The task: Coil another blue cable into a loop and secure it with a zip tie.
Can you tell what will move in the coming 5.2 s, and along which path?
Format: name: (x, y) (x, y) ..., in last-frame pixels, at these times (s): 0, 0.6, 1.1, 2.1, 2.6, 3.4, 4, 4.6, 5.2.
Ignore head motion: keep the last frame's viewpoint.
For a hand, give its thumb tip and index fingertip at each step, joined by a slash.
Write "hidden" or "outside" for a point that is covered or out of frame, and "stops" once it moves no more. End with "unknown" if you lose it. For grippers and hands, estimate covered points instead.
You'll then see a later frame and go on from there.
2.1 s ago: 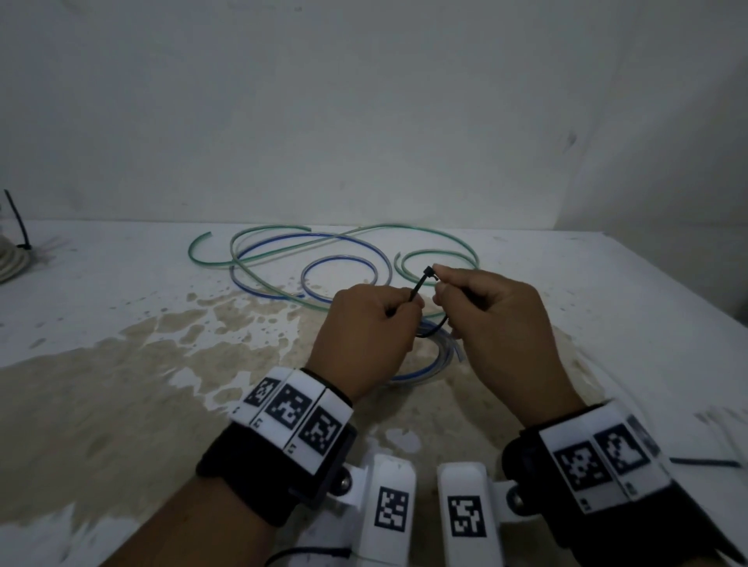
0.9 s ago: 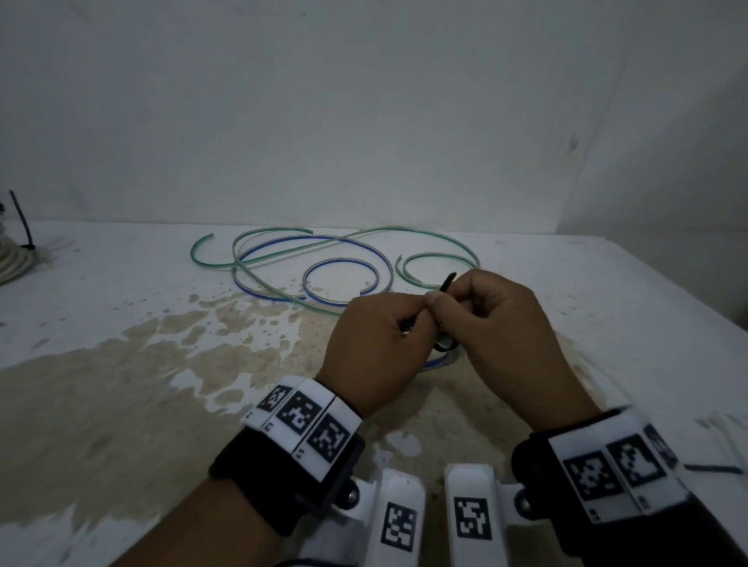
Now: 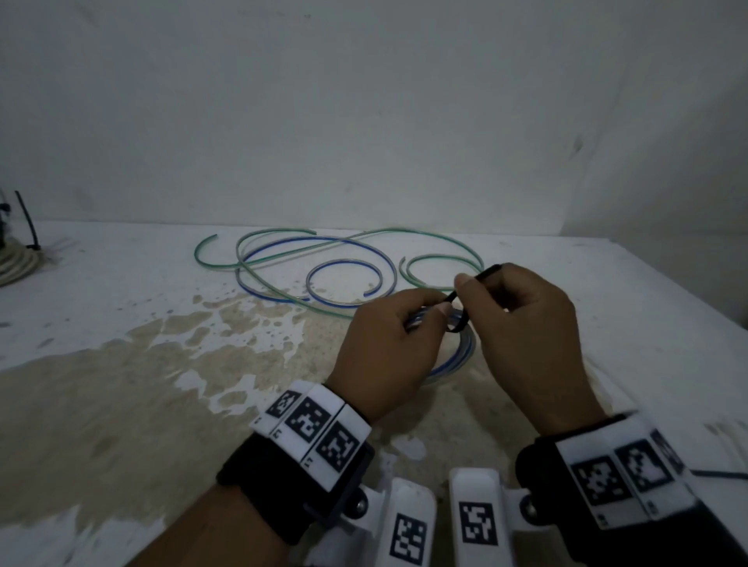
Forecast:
coiled blue cable: (449, 347) (445, 338) (439, 354) (433, 355) (443, 357) (433, 375) (436, 365) (437, 369) (447, 358)
black zip tie: (464, 288) (454, 287) (455, 287) (448, 307) (475, 275) (460, 287) (450, 275) (461, 280) (493, 272)
left hand: (444, 301)/(458, 298) (442, 291)/(450, 284) (456, 299)/(450, 302) (439, 296)/(432, 320) (432, 292)/(434, 309) (434, 312)/(443, 314) (424, 306)/(432, 306) (436, 305)/(448, 312) (422, 310)/(431, 311)
right hand: (460, 275)/(463, 303) (456, 279)/(448, 284) (454, 278)/(439, 289) (444, 291)/(436, 289) (461, 277)/(454, 282) (441, 295)/(431, 305) (447, 297)/(442, 290) (449, 290)/(442, 301) (471, 287)/(458, 307)

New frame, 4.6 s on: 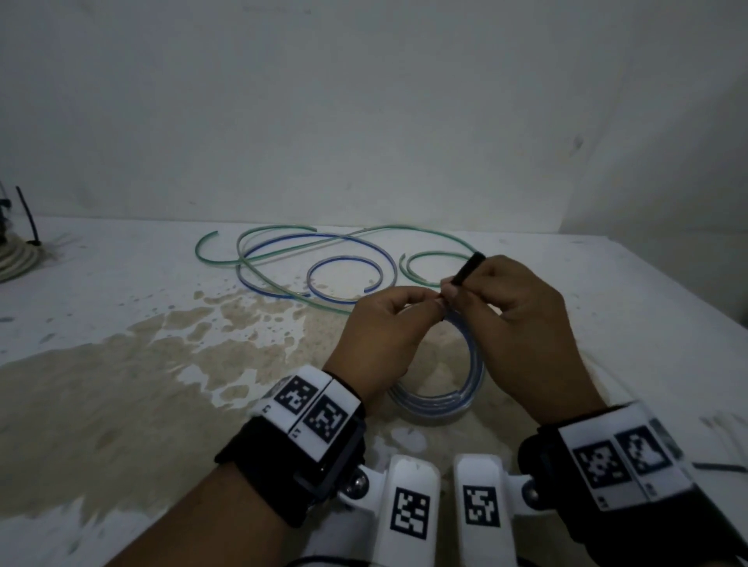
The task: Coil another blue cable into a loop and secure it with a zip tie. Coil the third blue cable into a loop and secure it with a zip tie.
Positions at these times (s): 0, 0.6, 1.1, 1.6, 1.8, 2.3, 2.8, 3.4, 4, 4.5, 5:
coiled blue cable: (438, 362) (446, 352) (395, 345) (151, 352) outside outside outside outside outside outside outside
black zip tie: (462, 275) (495, 266) (460, 272) (187, 283) (35, 299) outside outside outside outside outside outside
left hand: (437, 299)/(448, 307) (423, 305)/(432, 306) (361, 330)/(366, 338) (77, 358)/(80, 340) outside outside outside outside outside outside outside
right hand: (450, 284)/(443, 295) (472, 282)/(459, 302) (425, 305)/(417, 298) (171, 325)/(168, 315) (32, 337)/(24, 316) outside outside outside outside outside (227, 318)/(263, 332)

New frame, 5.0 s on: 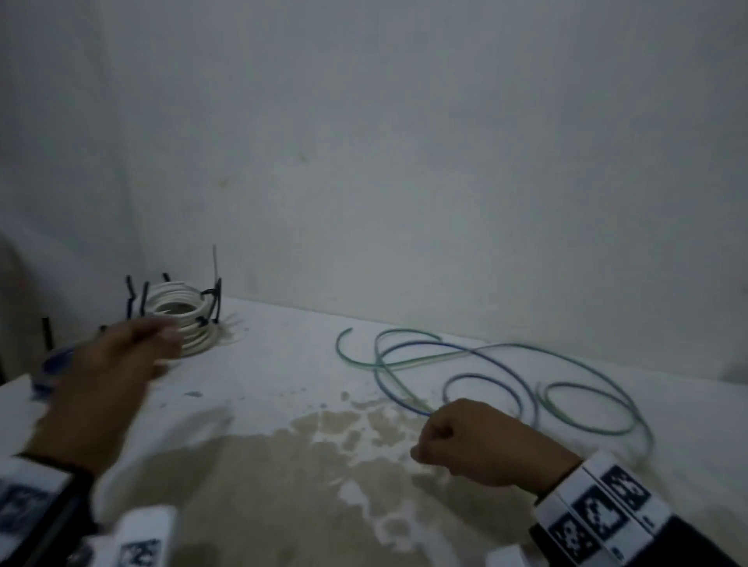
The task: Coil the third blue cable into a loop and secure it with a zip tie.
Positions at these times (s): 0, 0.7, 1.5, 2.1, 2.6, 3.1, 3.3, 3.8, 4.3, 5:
blue cable: (462, 378) (441, 379) (704, 283) (520, 223) (489, 267) (488, 347) (497, 356) (444, 372) (440, 411) (447, 414)
left hand: (201, 349)/(208, 339) (484, 431)/(479, 411) (469, 425)/(467, 407) (597, 319)/(627, 352) (480, 268)/(502, 256) (420, 286)/(454, 279) (409, 305)/(435, 306) (445, 301)/(479, 297) (502, 354)/(525, 346) (469, 340)/(486, 367)
right hand: (405, 445)/(434, 465) (535, 432)/(506, 408) outside (740, 187)/(699, 203) (636, 317)/(606, 302) (591, 390)/(529, 363) (582, 415)/(539, 389) (592, 432)/(573, 432) (544, 425)/(544, 448) (548, 415)/(561, 457)

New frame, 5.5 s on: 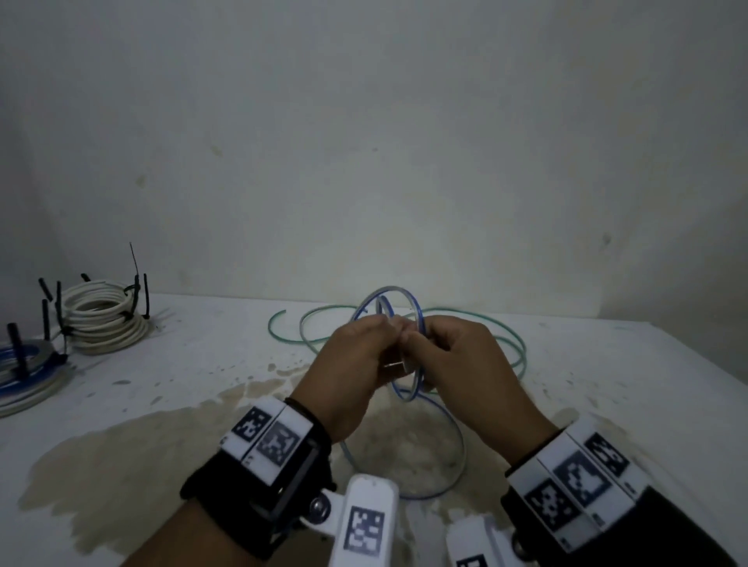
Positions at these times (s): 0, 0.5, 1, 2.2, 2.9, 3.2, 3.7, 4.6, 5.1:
blue cable: (400, 368) (413, 360) (399, 352) (392, 360) (396, 320) (394, 295) (346, 245) (391, 318) (399, 324)
left hand: (397, 320)/(420, 336) (408, 341)/(422, 368) (380, 342)/(401, 370) (353, 321)/(363, 351) (361, 274)/(360, 312) (349, 243)/(350, 279) (273, 204)/(283, 215) (343, 274)/(354, 288) (388, 304)/(408, 339)
right hand: (402, 326)/(410, 359) (403, 294)/(412, 328) (404, 274)/(407, 299) (421, 308)/(404, 313) (427, 291)/(405, 309) (426, 297)/(424, 321) (450, 391)/(426, 375) (408, 336)/(425, 373) (382, 310)/(390, 356)

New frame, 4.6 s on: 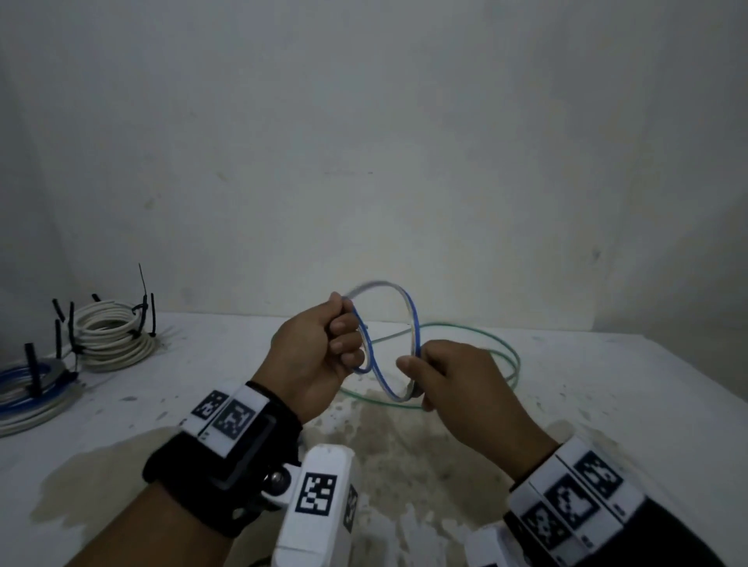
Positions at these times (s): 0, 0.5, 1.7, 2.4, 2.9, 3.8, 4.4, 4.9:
blue cable: (383, 334) (390, 340) (389, 360) (415, 353) (440, 372) (483, 336) (442, 344) (424, 367)
left hand: (339, 294)/(348, 307) (380, 322)/(399, 354) (386, 344)/(403, 373) (419, 349)/(426, 377) (421, 320)/(422, 289) (406, 369)/(410, 367) (428, 388)/(419, 404) (425, 381)/(431, 386)
right hand: (399, 351)/(416, 387) (373, 328)/(382, 371) (378, 310)/(402, 353) (415, 337)/(401, 362) (468, 336)/(437, 350) (539, 306)/(507, 292) (473, 314)/(466, 318) (436, 338)/(398, 365)

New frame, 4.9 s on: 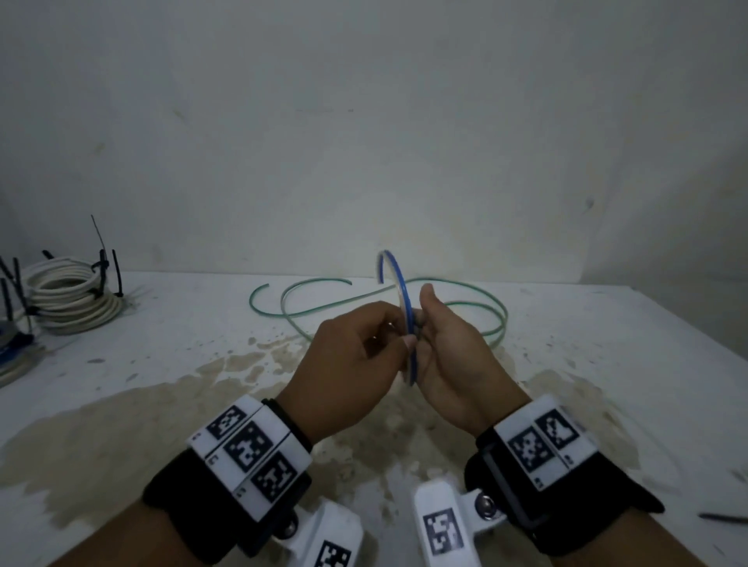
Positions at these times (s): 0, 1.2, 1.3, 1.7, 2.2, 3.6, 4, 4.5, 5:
blue cable: (408, 318) (425, 343) (428, 342) (417, 338) (396, 364) (388, 348) (397, 337) (484, 342) (523, 421)
left hand: (409, 333)/(415, 338) (387, 298)/(411, 311) (389, 302)/(412, 312) (376, 300)/(403, 314) (383, 313)/(393, 338) (349, 304)/(370, 318) (358, 298)/(380, 300) (438, 302)/(454, 309) (481, 365)/(508, 376)
right hand: (422, 287)/(381, 317) (452, 316)/(418, 314) (461, 316)/(421, 314) (453, 317)/(423, 312) (426, 345)/(413, 318) (394, 366)/(399, 348) (401, 355)/(407, 340) (493, 352)/(497, 365) outside

